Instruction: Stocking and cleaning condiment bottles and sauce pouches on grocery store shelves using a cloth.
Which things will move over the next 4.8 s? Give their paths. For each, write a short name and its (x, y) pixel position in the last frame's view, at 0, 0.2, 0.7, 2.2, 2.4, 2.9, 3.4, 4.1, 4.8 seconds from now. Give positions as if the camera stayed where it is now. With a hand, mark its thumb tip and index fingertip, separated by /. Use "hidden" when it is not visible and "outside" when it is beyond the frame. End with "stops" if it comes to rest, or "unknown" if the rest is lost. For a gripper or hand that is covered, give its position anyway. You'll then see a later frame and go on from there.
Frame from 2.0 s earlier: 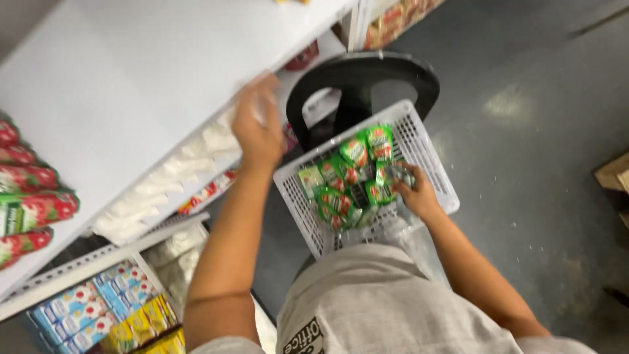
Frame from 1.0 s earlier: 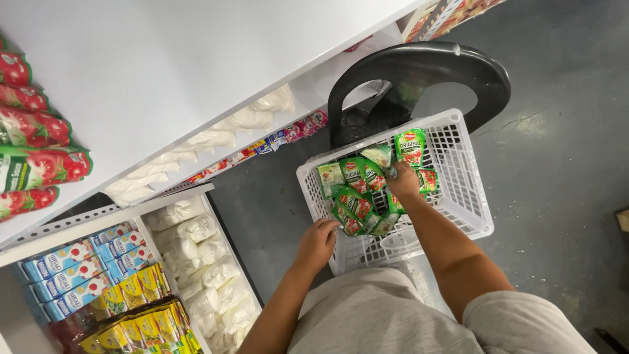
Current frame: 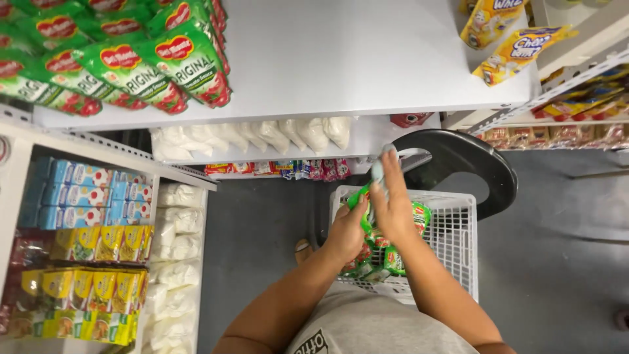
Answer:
gray-blue cleaning cloth: (379, 175) (362, 178) (358, 217) (334, 67) (331, 52) (370, 85) (390, 152) (417, 243) (414, 174)
green tomato sauce pouch: (362, 204) (336, 181) (324, 183) outside outside outside stops
green tomato sauce pouch: hidden hidden hidden hidden hidden hidden (389, 227) (393, 229) (365, 169)
left hand: (360, 197)/(368, 202) (339, 185)/(349, 187) (343, 191)/(348, 174) (319, 44)/(289, 17) (323, 54)/(302, 18) (305, 57)/(288, 28) (362, 171)/(371, 156) (386, 224)/(392, 221) (360, 179)/(372, 188)
right hand: (374, 186)/(381, 157) (352, 202)/(354, 174) (361, 184)/(357, 186) (342, 22)/(344, 21) (340, 9)/(341, 10) (395, 65)/(390, 65) (380, 244)/(379, 238) (427, 224)/(419, 215) (369, 194)/(370, 170)

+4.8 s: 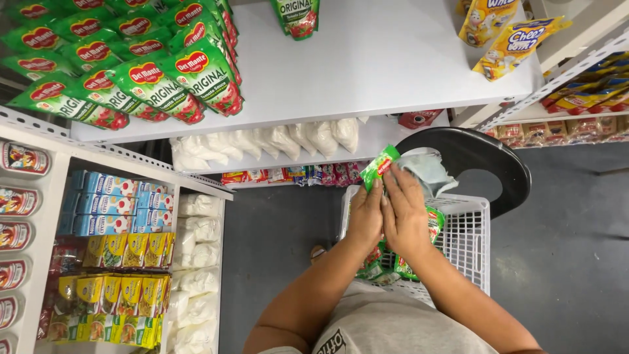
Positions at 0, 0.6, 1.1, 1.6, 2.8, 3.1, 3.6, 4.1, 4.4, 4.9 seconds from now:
gray-blue cleaning cloth: (429, 171) (403, 205) (390, 226) (404, 156) (430, 117) (459, 239) (453, 242) (445, 246) (436, 218) (409, 190)
green tomato sauce pouch: (380, 169) (379, 175) (372, 172) (403, 110) hidden hidden hidden hidden (361, 4) (361, 4)
green tomato sauce pouch: hidden hidden hidden hidden (450, 242) (450, 242) (448, 268) (453, 246) (416, 208) (382, 193)
left hand: (376, 180)/(389, 187) (363, 177)/(381, 179) (351, 169)/(368, 166) (394, 109)/(395, 95) (333, 64)/(332, 39) (392, 171)/(401, 163) (377, 269)/(388, 261) (439, 270)/(432, 222) (411, 239)/(418, 218) (380, 217)/(379, 210)
right hand: (385, 194)/(386, 170) (409, 179)/(405, 181) (404, 196)/(402, 199) (393, 137)/(400, 122) (448, 104)/(442, 100) (445, 229)/(448, 226) (418, 266)/(419, 268) (440, 249)/(435, 239) (422, 237)/(414, 211) (401, 226)/(395, 204)

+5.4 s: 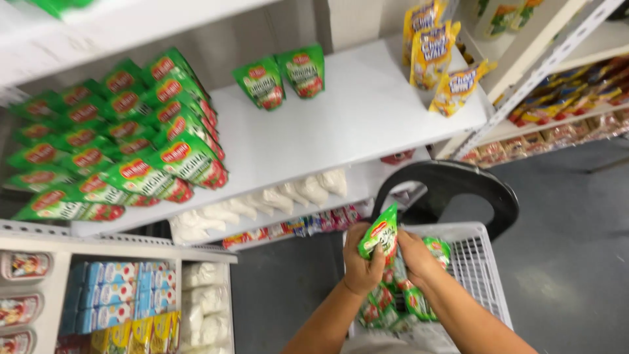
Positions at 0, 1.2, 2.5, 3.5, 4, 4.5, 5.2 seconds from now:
gray-blue cleaning cloth: hidden (371, 115) (442, 278) (398, 248) (379, 222) (383, 290) (320, 174)
green tomato sauce pouch: (380, 234) (352, 65) (341, 84) stops
green tomato sauce pouch: (406, 274) (406, 274) (406, 274) (372, 247) (353, 236) (355, 240) (290, 134)
left hand: (380, 247)/(377, 228) (349, 122)/(343, 108) (425, 310)/(436, 303) (385, 240)/(385, 251) (351, 242)/(357, 231) (349, 238)/(349, 230) (302, 143)/(276, 128)
right hand: (397, 230)/(388, 241) (363, 77)/(364, 72) (433, 278)/(439, 270) (399, 263)/(395, 242) (374, 251)/(378, 230) (384, 259)/(382, 261) (308, 152)/(312, 143)

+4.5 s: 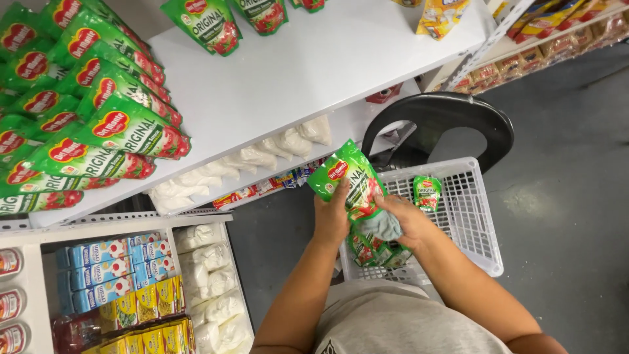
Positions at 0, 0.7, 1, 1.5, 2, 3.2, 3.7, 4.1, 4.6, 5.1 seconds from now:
gray-blue cleaning cloth: (379, 226) (307, 111) (295, 103) (278, 117) (449, 212) (432, 232) (401, 183) (410, 195) (410, 226) (421, 197)
green tomato sauce pouch: (349, 181) (266, 66) (265, 47) (226, 53) stops
green tomato sauce pouch: (427, 193) (427, 193) (427, 193) (427, 193) (427, 193) (392, 202) (386, 203) (365, 187) (377, 194) (361, 166)
left hand: (343, 179)/(343, 170) (284, 75)/(251, 58) (270, 75)/(238, 53) (246, 91)/(206, 80) (360, 235)/(359, 212) (394, 204)/(389, 200) (389, 219)/(386, 203) (366, 209)/(360, 191) (390, 225)/(387, 208) (371, 188)/(368, 177)
right hand: (380, 196)/(378, 198) (292, 85)/(296, 74) (285, 61)/(289, 54) (283, 82)/(287, 69) (431, 198)/(440, 197) (435, 217)/(435, 213) (391, 191)/(393, 175) (424, 189)/(421, 174) (406, 211)/(410, 207) (404, 204)/(400, 154)

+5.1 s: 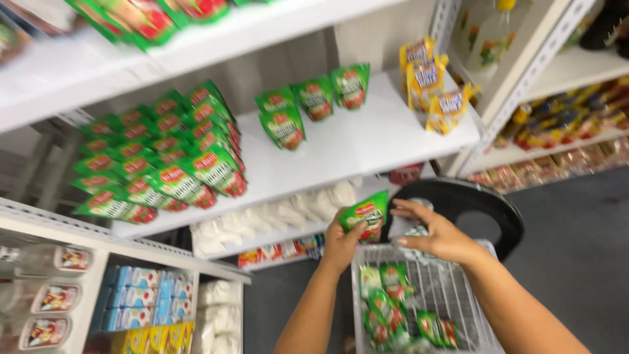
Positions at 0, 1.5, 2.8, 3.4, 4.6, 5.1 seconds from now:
gray-blue cleaning cloth: (413, 236) (440, 272) (406, 266) (392, 246) (380, 146) (372, 144)
green tomato sauce pouch: (366, 216) hidden hidden (319, 114) stops
green tomato sauce pouch: (436, 329) (436, 329) (374, 270) (359, 237) (366, 106) (354, 110)
left hand: (371, 224)/(369, 216) (366, 281)/(363, 259) (362, 256)/(366, 255) (341, 240)/(350, 230) (363, 147)/(352, 136) (366, 168)/(356, 154)
right hand: (398, 240)/(395, 202) (427, 257)/(426, 260) (415, 250)/(415, 245) (391, 227)/(383, 226) (368, 118)/(372, 112) (365, 120)/(368, 113)

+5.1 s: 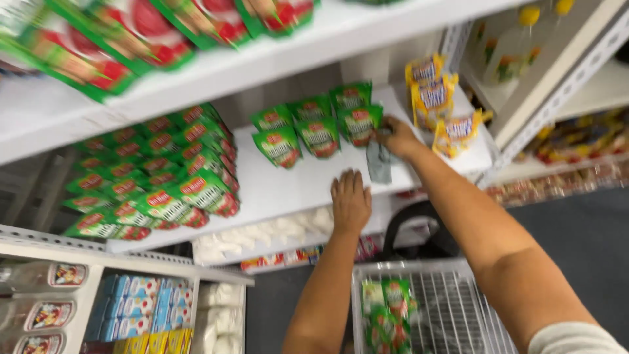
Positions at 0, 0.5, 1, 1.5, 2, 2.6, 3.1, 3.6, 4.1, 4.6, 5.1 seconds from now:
gray-blue cleaning cloth: (378, 160) (433, 302) (434, 318) (435, 336) (412, 277) (374, 292) (408, 282) (380, 295) (385, 289) (382, 248) (334, 188)
green tomato sauce pouch: (360, 125) (357, 129) (353, 134) (347, 140) stops
green tomato sauce pouch: (388, 327) (388, 327) (400, 314) (407, 314) (381, 281) (366, 309) (363, 292) (348, 270) (351, 270) (310, 191) (306, 146)
left hand: (370, 187)/(360, 172) (379, 295)/(382, 275) (380, 343)/(382, 318) (382, 311)/(371, 302) (368, 279)/(367, 268) (365, 305)/(366, 290) (347, 282)/(343, 263) (336, 279)/(332, 271) (351, 291)/(347, 275) (296, 199)/(301, 191) (304, 166)/(287, 146)
right hand: (372, 135)/(376, 126) (422, 285)/(423, 284) (406, 317)/(414, 320) (429, 328)/(429, 326) (418, 288)/(411, 271) (359, 303)/(363, 279) (399, 272)/(402, 260) (389, 281)/(378, 269) (387, 278)/(386, 274) (379, 216)/(373, 212) (318, 161)/(328, 150)

